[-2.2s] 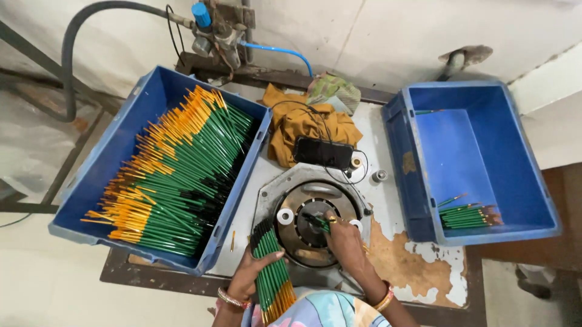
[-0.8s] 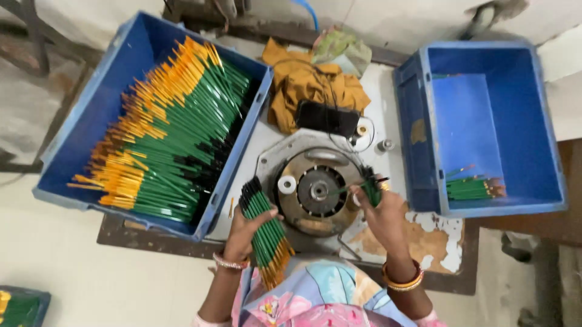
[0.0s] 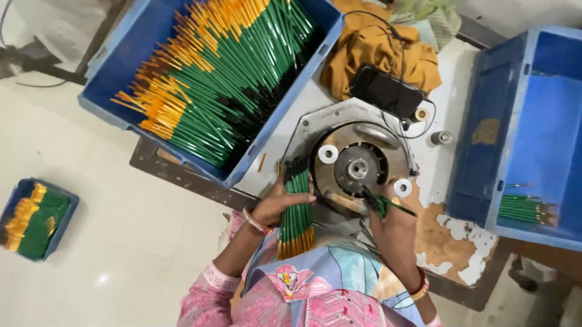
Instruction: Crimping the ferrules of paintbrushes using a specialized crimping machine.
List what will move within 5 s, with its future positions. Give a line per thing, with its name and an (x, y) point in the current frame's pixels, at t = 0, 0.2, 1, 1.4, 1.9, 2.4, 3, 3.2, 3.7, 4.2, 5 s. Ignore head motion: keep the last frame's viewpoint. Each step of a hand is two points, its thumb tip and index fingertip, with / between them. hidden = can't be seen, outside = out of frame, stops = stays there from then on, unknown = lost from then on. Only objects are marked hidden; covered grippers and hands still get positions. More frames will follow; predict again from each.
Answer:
bunch of green paintbrushes: (296, 207) (304, 212) (308, 220) (306, 223) (299, 213) (196, 55) hidden hidden hidden hidden hidden
small bunch of green paintbrushes: (377, 203) (381, 190) (361, 198) (359, 200) (364, 204) (351, 212) (333, 203) (351, 192) (342, 212) stops
left hand: (312, 198)/(307, 175) (319, 206)/(320, 187) (327, 219)/(327, 183) (322, 222)/(323, 188) (318, 192)/(317, 174) (240, 75)/(254, 61) (316, 192)/(344, 176) (346, 213)/(347, 203) (340, 237)/(347, 230) (338, 231)/(348, 231) (340, 232)/(348, 229)
right hand: (365, 194)/(371, 182) (362, 188)/(366, 199) (361, 180)/(351, 174) (357, 184)/(349, 176) (357, 194)/(350, 187) (345, 209)/(340, 202) (349, 213)/(352, 208) (364, 202)/(363, 183) (335, 223)/(330, 206) (342, 221)/(339, 213) (340, 220)/(339, 212)

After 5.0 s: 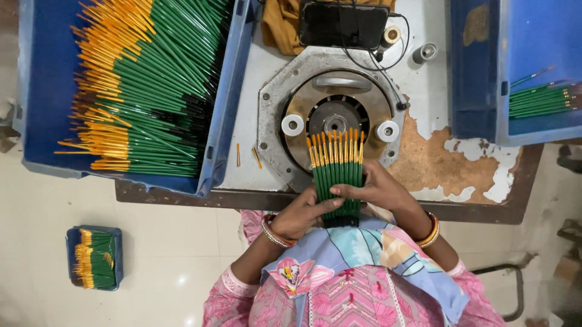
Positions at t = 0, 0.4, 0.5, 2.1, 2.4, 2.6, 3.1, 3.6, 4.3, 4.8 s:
small bunch of green paintbrushes: (337, 177) (324, 116) (322, 101) (482, 93) hidden hidden hidden hidden hidden hidden
bunch of green paintbrushes: hidden hidden hidden hidden hidden hidden hidden hidden (170, 5) (264, 133)
left hand: (339, 201)/(349, 195) (327, 148)/(339, 136) (321, 136)/(340, 112) (330, 223)/(333, 202) (161, 279)/(123, 269) (157, 254)/(128, 243) (184, 194)/(163, 177) (181, 60)/(201, 27) (162, 35)/(148, 16) (274, 115)/(259, 89)
right hand: (334, 191)/(332, 182) (321, 139)/(321, 127) (316, 121)/(315, 103) (462, 124)/(472, 98) unknown

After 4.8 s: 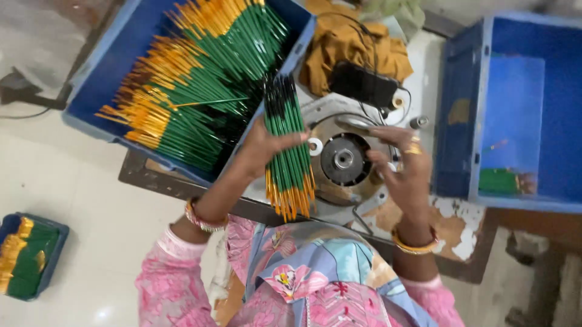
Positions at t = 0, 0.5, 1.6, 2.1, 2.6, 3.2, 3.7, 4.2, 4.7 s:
bunch of green paintbrushes: (287, 150) (312, 224) (292, 208) (291, 207) (311, 207) (284, 185) (287, 212) (297, 210) (287, 212)
small bunch of green paintbrushes: hidden hidden (357, 166) (362, 166) (343, 207) (380, 179) (359, 169) (383, 191) (425, 204)
left hand: (302, 136)/(292, 114) (315, 213)/(311, 181) (302, 188)/(300, 184) (306, 197)/(303, 186) (322, 218)/(324, 194) (300, 177)/(296, 163) (300, 200)/(297, 190) (314, 204)/(309, 192) (296, 185)/(296, 183)
right hand: (379, 146)/(386, 130) (301, 183)/(298, 171) (355, 166)/(357, 165) (357, 163)/(354, 158) (334, 212)/(341, 198) (389, 179)/(392, 181) (354, 172)/(351, 162) (360, 182)/(357, 175) (398, 178)/(396, 178)

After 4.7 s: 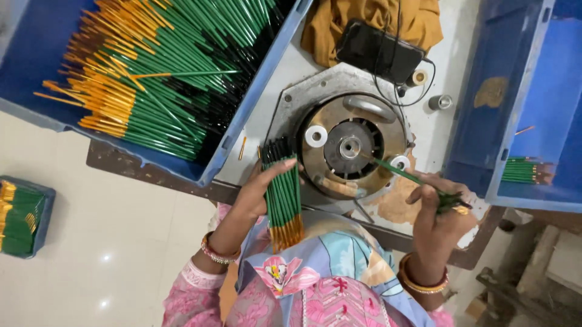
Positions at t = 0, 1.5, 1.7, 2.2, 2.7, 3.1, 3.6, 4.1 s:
bunch of green paintbrushes: (282, 193) (285, 188) (284, 191) (289, 196) (277, 184) (279, 186) (287, 186) (298, 192)
small bunch of green paintbrushes: (441, 197) (411, 181) (365, 156) (374, 218) (437, 193) (366, 149) (365, 151) (342, 180)
left hand: (293, 164)/(292, 160) (290, 171)/(293, 165) (291, 173)/(292, 163) (306, 189)/(301, 171) (294, 166)/(294, 160) (292, 170)/(291, 161) (305, 178)/(301, 158) (322, 198)/(322, 175)
right hand: (413, 164)/(411, 163) (401, 171)/(399, 165) (368, 163)/(370, 150) (356, 189)/(352, 178) (409, 169)/(409, 168) (363, 154)/(364, 141) (362, 156)/(364, 143) (335, 187)/(345, 173)

